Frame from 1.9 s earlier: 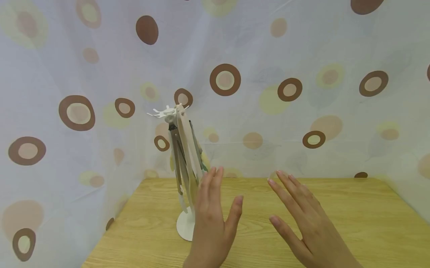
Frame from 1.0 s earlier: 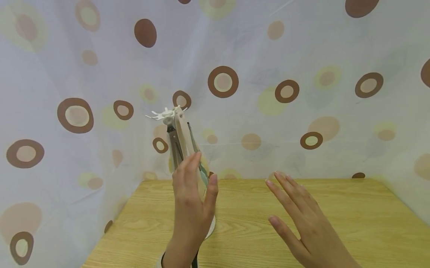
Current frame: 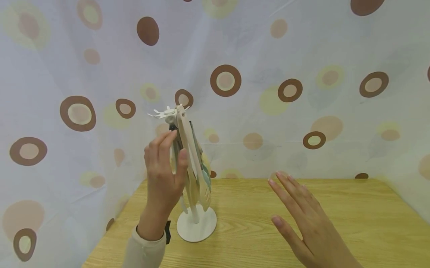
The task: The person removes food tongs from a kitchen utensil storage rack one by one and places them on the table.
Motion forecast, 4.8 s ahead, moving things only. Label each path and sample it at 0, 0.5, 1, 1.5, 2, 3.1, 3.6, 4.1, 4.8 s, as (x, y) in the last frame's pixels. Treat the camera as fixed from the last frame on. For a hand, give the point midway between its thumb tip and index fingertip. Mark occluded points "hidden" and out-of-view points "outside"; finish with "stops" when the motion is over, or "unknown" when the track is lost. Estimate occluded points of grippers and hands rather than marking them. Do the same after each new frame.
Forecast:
left hand: (186, 141) (180, 134) (171, 122) (166, 113) (170, 113) stops
right hand: (275, 196) (273, 196) (273, 196) (272, 196) (273, 196) (264, 197) (255, 191) (240, 186) (223, 177)

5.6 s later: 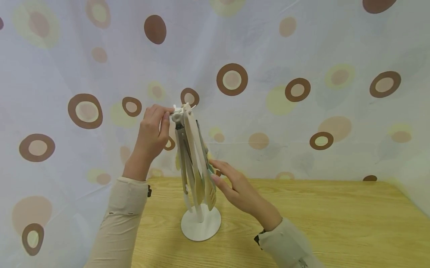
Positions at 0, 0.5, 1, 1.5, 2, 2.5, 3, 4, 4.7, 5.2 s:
cream slotted plastic tongs: (198, 158) (198, 158) (198, 158) (200, 157) (200, 159) (200, 160) (201, 159) (203, 158) (226, 157) (243, 158)
right hand: (216, 168) (216, 163) (211, 162) (210, 159) (208, 161) (205, 163) (206, 162) (210, 160) (228, 158) (246, 159)

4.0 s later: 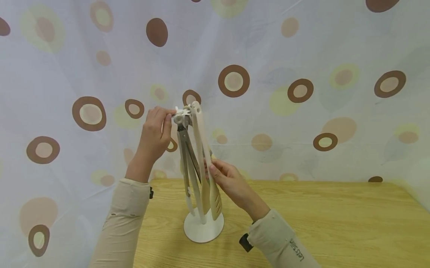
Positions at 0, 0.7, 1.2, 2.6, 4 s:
cream slotted plastic tongs: (205, 159) (227, 159) (245, 159) (297, 175) (338, 196)
right hand: (211, 162) (229, 160) (248, 161) (298, 174) (339, 192)

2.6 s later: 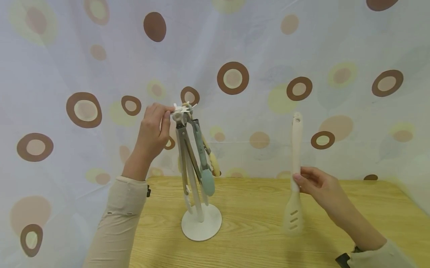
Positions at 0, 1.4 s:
cream slotted plastic tongs: (296, 173) (336, 194)
right hand: (297, 172) (336, 190)

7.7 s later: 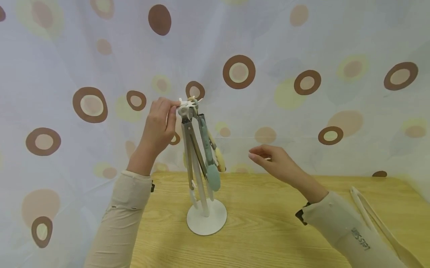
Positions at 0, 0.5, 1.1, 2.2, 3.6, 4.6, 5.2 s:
teal-tipped metal tongs: (208, 147) (208, 147) (208, 147) (210, 149) (222, 147) (258, 154) (273, 160)
right hand: (253, 153) (228, 150) (217, 148) (213, 147) (226, 144) (260, 151) (274, 158)

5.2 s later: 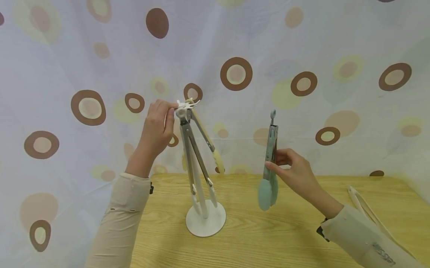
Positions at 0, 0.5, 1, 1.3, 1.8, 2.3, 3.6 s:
teal-tipped metal tongs: (271, 160) (286, 169) (296, 177) (303, 183) (317, 190) (330, 204) (345, 222)
right hand: (272, 158) (288, 166) (297, 173) (304, 177) (316, 182) (328, 193) (341, 212)

